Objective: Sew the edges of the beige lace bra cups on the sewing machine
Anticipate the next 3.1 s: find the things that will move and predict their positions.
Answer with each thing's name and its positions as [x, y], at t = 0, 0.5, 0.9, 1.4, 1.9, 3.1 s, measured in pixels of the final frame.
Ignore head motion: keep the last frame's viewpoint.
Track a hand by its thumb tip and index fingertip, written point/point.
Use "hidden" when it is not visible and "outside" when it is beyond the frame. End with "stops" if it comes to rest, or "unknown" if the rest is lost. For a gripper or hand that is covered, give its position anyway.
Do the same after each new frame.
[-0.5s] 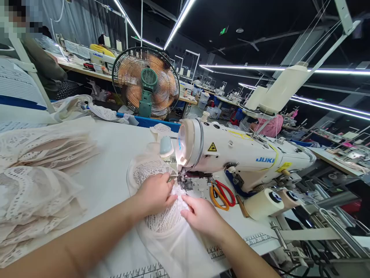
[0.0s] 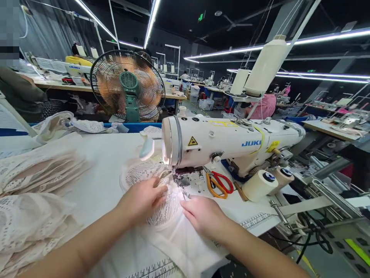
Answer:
beige lace bra piece: [163, 210] [160, 200] [160, 191] [161, 189] [165, 187] [159, 175]
left hand: [162, 197]/[165, 190] [155, 216]/[160, 182] [152, 201]/[159, 172] [153, 190]/[159, 171] [158, 179]/[158, 168] [162, 223]/[172, 218]
right hand: [185, 213]/[183, 210] [187, 210]/[180, 201] [185, 210]/[177, 189] [182, 210]/[181, 199] [201, 230]/[196, 228] [199, 220]/[193, 220]

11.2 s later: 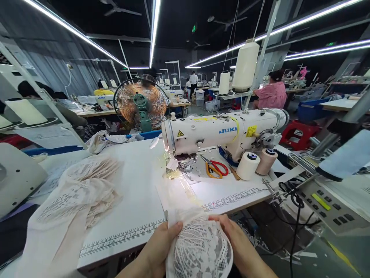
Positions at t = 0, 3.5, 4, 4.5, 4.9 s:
beige lace bra piece: [197, 243] [181, 202] [176, 198] stops
left hand: [188, 220]/[189, 221] [185, 189]/[182, 191] [182, 184]/[181, 182] [185, 188]/[181, 182] [184, 189]/[180, 182]

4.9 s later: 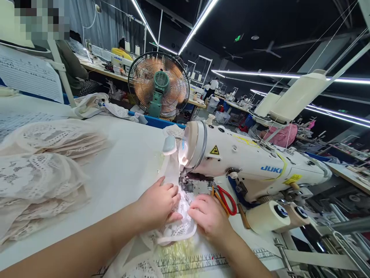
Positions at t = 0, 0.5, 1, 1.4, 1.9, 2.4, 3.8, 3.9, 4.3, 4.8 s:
beige lace bra piece: [165, 230] [162, 228] [151, 221] [147, 226] [149, 215] [151, 208] [153, 213] [154, 214] [156, 213] [159, 212]
left hand: [180, 217]/[176, 201] [178, 208]/[175, 194] [163, 201]/[175, 195] [170, 221]/[177, 216] [168, 202]/[178, 208] [172, 188]/[177, 193] unknown
right hand: [195, 212]/[190, 217] [188, 218]/[180, 218] [186, 214]/[177, 209] [186, 218]/[179, 221] [183, 221]/[176, 206] [183, 222]/[176, 207] [172, 226]/[169, 232] [173, 228]/[170, 224] [174, 227]/[172, 215] [176, 220]/[173, 208]

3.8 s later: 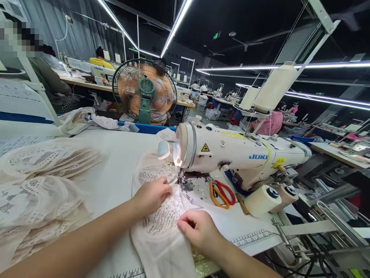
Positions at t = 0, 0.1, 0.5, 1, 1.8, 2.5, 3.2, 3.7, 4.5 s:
beige lace bra piece: [157, 216] [158, 218] [161, 216] [163, 215] [166, 214] [168, 206] [166, 193] [167, 189] [168, 193]
right hand: [177, 226]/[175, 232] [179, 227]/[175, 224] [179, 226]/[176, 215] [180, 220]/[176, 209] [182, 216]/[177, 199] [187, 222]/[182, 216] [184, 207]/[180, 193] [186, 210]/[182, 198] [214, 247]/[205, 247]

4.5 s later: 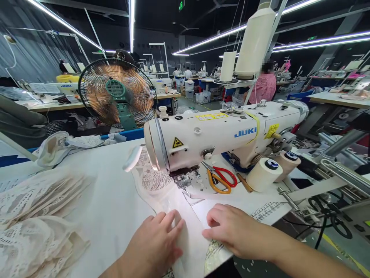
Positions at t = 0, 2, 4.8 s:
beige lace bra piece: [165, 197] [160, 183] [152, 173]
beige lace bra piece: [32, 228] [32, 228] outside
left hand: [170, 249]/[181, 228] [164, 196]/[172, 201] outside
right hand: [221, 238]/[212, 240] [187, 213]/[193, 208] [192, 215]/[187, 208]

